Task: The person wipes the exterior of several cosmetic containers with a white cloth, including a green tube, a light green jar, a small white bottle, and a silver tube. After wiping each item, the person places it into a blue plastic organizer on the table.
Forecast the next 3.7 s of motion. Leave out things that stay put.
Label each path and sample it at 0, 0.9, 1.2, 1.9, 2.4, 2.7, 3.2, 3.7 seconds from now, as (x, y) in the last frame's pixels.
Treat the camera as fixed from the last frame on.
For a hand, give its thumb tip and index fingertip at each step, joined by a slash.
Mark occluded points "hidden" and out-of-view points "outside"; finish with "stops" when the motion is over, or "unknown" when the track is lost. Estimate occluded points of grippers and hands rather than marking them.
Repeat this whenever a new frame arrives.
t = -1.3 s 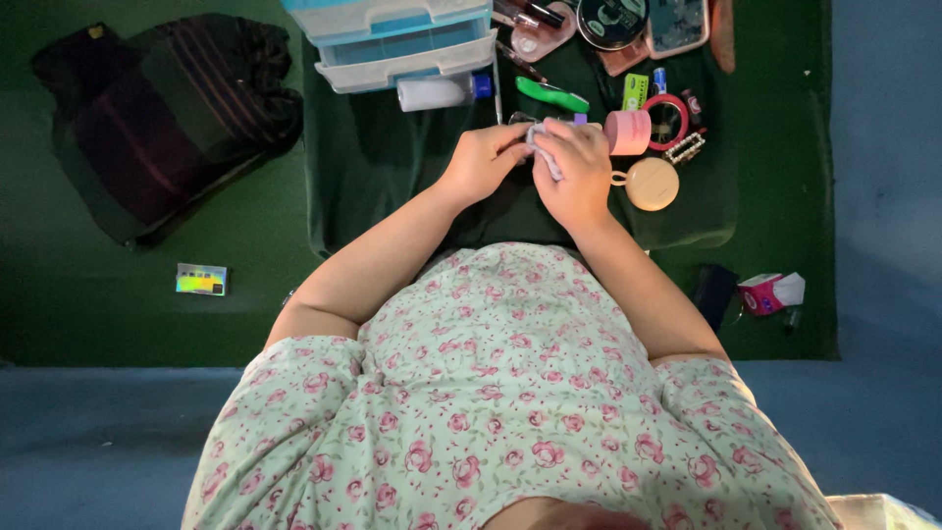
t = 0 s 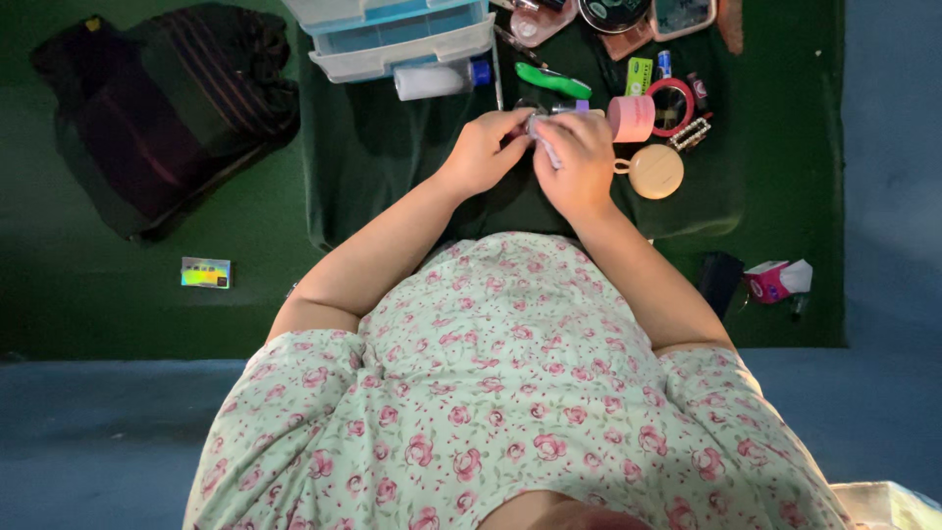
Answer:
white cloth: (545, 141) (541, 150) (557, 139) (560, 138) (542, 157) (532, 163) (533, 156) (534, 154)
small clear bottle with silver cap: (525, 121) (529, 114) (531, 124) (533, 123) (513, 154) stops
left hand: (527, 141)/(536, 113) (524, 132)/(533, 106) (526, 138)/(537, 115) (522, 123)/(523, 134) (514, 118)/(514, 142) stops
right hand: (544, 141)/(541, 123) (541, 147)/(538, 131) (549, 137)/(549, 119) (548, 138)/(548, 121) (535, 155)/(532, 139) (524, 165)/(519, 155) stops

